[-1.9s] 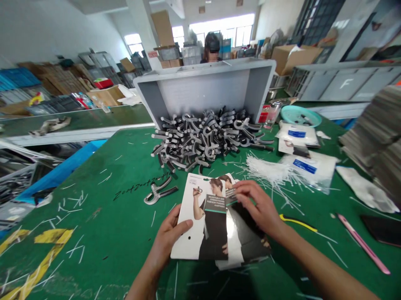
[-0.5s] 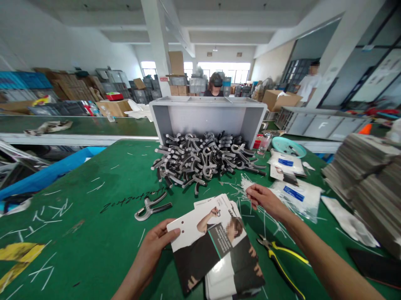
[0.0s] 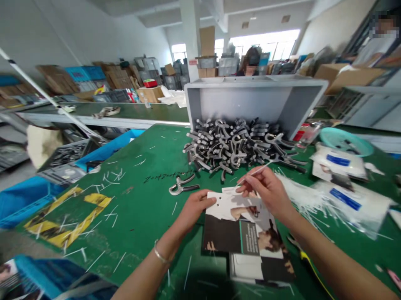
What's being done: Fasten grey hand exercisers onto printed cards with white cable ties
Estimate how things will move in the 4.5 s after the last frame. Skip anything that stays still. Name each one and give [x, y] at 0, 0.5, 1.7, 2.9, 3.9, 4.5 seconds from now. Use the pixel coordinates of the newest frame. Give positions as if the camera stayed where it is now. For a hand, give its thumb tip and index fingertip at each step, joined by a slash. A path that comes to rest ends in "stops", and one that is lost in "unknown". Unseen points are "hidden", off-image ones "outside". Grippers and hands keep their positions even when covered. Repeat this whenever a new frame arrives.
printed backing card: [239, 225] [223, 216] [225, 220] [229, 217] [258, 221] [258, 221]
grey hand exerciser: hidden hidden hidden hidden [229, 163] [243, 201]
white cable ties: [254, 173] [235, 198] [221, 196] [217, 203] hidden [247, 242]
left hand: [217, 201]/[218, 199] [213, 202]/[215, 199] [214, 208]/[218, 206] [211, 192]/[213, 189] [223, 228]/[220, 213] [234, 203]/[235, 193]
right hand: [247, 178]/[247, 179] [227, 197]/[224, 196] [221, 196]/[220, 198] [217, 203]/[218, 206] [230, 153]/[230, 156] [261, 211]/[262, 206]

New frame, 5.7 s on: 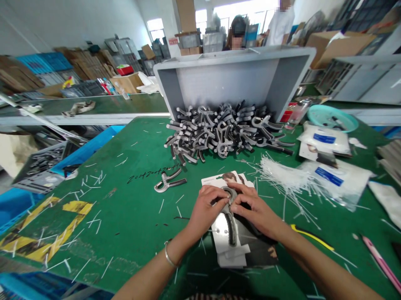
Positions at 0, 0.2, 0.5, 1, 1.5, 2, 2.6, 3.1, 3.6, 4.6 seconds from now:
grey hand exerciser: [231, 208] [230, 209] [230, 210] [224, 201] [226, 208] [227, 196] [232, 200] [229, 199] [228, 199] [223, 197]
white cable ties: [228, 207] [228, 207] [229, 205] hidden hidden hidden [225, 218] [225, 215] [224, 217] [216, 220]
left hand: [230, 200]/[231, 200] [230, 201]/[231, 201] [229, 203]/[232, 204] [239, 225]/[240, 227] [222, 238]/[217, 228] [207, 218]/[215, 217] [220, 220]/[221, 222] [222, 218]/[223, 218] [222, 221]/[226, 220] [215, 224]/[215, 209]
right hand: [232, 206]/[232, 210] [231, 206]/[232, 210] [231, 204]/[232, 208] [232, 200]/[227, 191] [234, 234]/[234, 236] [235, 221]/[231, 220] [228, 220]/[227, 222] [229, 217]/[232, 221] [226, 221]/[230, 222] [229, 227]/[227, 230]

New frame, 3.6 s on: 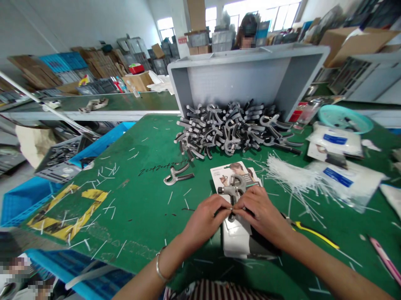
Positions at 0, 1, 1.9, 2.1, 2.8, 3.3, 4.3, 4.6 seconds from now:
printed backing card: [241, 207] [241, 207] [242, 198] [241, 198] [230, 194] [227, 190] [235, 191] [224, 196]
grey hand exerciser: [236, 192] [231, 190] [237, 194] [237, 193] [232, 196] [229, 193] [235, 196] [226, 194]
yellow-handled cutting pliers: [307, 231] [307, 231] [314, 221] [315, 219] [261, 220] [262, 220] [264, 212] [249, 214]
left hand: [230, 211]/[233, 211] [222, 215]/[223, 201] [225, 202]/[219, 187] [228, 199]/[222, 196] [221, 198]/[215, 193] [220, 197]/[214, 193] [227, 200]/[219, 193] [215, 195]/[212, 194]

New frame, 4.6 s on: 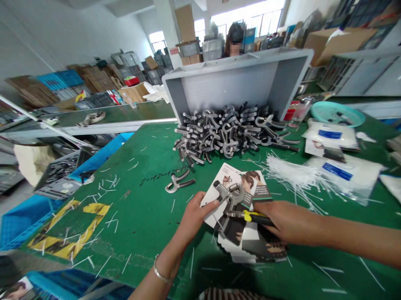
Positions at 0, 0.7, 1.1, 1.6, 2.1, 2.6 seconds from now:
printed backing card: [227, 200] [215, 181] [217, 183] [165, 206] [117, 226] [117, 226]
printed backing card with handwritten number: [254, 231] [254, 231] [254, 231] [254, 231] [254, 231] [245, 200]
grey hand exerciser: [229, 198] [211, 178] [213, 180] [163, 202] [114, 224] [114, 224]
yellow-handled cutting pliers: [254, 217] [233, 235] [235, 235] [274, 244] [305, 239] [305, 239]
left hand: [217, 200]/[214, 199] [206, 197]/[208, 189] [207, 199]/[211, 189] unknown
right hand: [256, 227]/[256, 223] [242, 244]/[215, 241] [244, 240]/[228, 249] [265, 254]/[257, 250] [300, 209]/[301, 205] [302, 197]/[299, 198]

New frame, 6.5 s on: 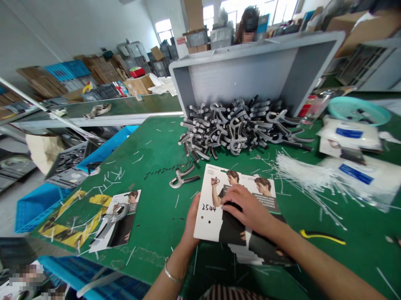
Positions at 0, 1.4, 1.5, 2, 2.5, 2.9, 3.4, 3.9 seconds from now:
printed backing card with handwritten number: [222, 205] [254, 209] [254, 209] [240, 202] [237, 210] [231, 206] [234, 210] [235, 213]
white cable ties: hidden [271, 199] [263, 193] [266, 182] [238, 186] [229, 189] [221, 194] hidden
right hand: [223, 206]/[221, 204] [280, 201]/[278, 201] [263, 196]/[261, 195] [266, 181]/[264, 181] [230, 183]/[226, 183] [225, 186]/[221, 186] [216, 191]/[215, 192] [215, 192]/[215, 193]

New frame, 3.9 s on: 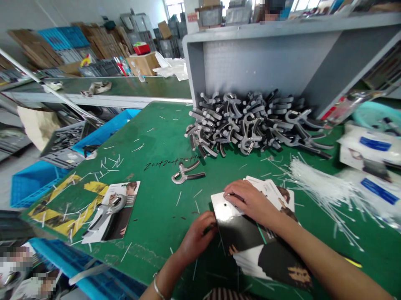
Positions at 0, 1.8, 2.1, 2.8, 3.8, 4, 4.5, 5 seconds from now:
printed backing card with handwritten number: [247, 223] hidden [258, 227] [261, 224] [265, 232] stops
grey hand exerciser: [186, 173] [186, 173] [186, 173] [186, 174] [258, 218] [260, 222] stops
white cable ties: hidden hidden hidden [291, 273] [291, 273] [291, 273] [286, 228] [282, 224]

